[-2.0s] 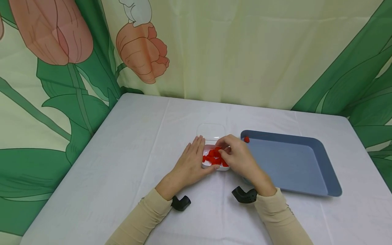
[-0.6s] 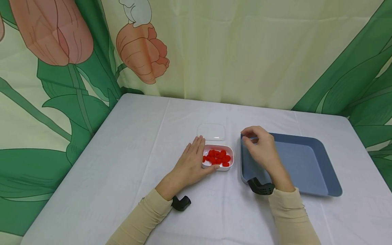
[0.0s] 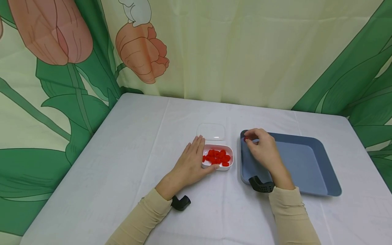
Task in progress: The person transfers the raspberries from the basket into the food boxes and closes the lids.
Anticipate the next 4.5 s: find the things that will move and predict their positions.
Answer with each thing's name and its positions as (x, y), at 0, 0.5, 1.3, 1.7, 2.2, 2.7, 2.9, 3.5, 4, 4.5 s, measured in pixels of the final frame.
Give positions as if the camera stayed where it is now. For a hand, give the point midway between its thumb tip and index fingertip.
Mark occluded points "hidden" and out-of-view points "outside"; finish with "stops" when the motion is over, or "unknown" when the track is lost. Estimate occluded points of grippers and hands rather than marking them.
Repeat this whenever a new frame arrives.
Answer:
red raspberry: (246, 139) (247, 140) (247, 143) (249, 143) (249, 146) (246, 148) (246, 148) (246, 146) (245, 144) (238, 142)
right hand: (249, 138) (248, 139) (248, 142) (249, 144) (249, 145) (249, 146) (249, 146) (249, 144) (249, 139) (241, 139)

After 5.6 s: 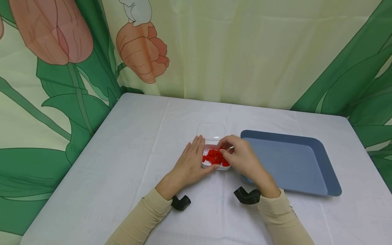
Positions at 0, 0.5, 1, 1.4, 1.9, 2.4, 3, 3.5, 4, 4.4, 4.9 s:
right hand: (222, 149) (216, 153) (214, 153) (217, 151) (228, 144) (253, 138) (250, 135) (240, 126) (229, 122) (227, 125) (225, 127)

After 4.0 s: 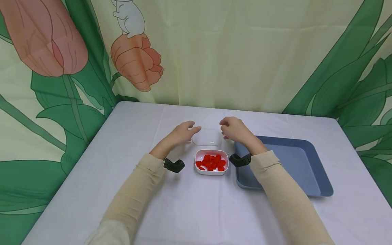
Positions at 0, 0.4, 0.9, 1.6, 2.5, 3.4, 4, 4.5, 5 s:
clear plastic lid: (206, 137) (206, 137) (206, 137) (206, 137) (206, 129) (210, 132) (213, 138) (212, 146) (212, 154)
left hand: (199, 125) (198, 128) (198, 128) (196, 128) (195, 124) (200, 127) (202, 136) (202, 144) (204, 157)
right hand: (222, 126) (221, 129) (219, 132) (217, 130) (223, 122) (225, 128) (230, 135) (230, 146) (226, 158)

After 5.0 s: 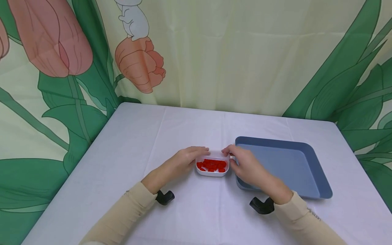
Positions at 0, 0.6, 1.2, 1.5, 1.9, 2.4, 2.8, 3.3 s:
left hand: (205, 158) (208, 165) (209, 168) (206, 167) (207, 168) (212, 163) (210, 166) (209, 167)
right hand: (227, 159) (228, 165) (222, 169) (222, 168) (223, 170) (218, 166) stops

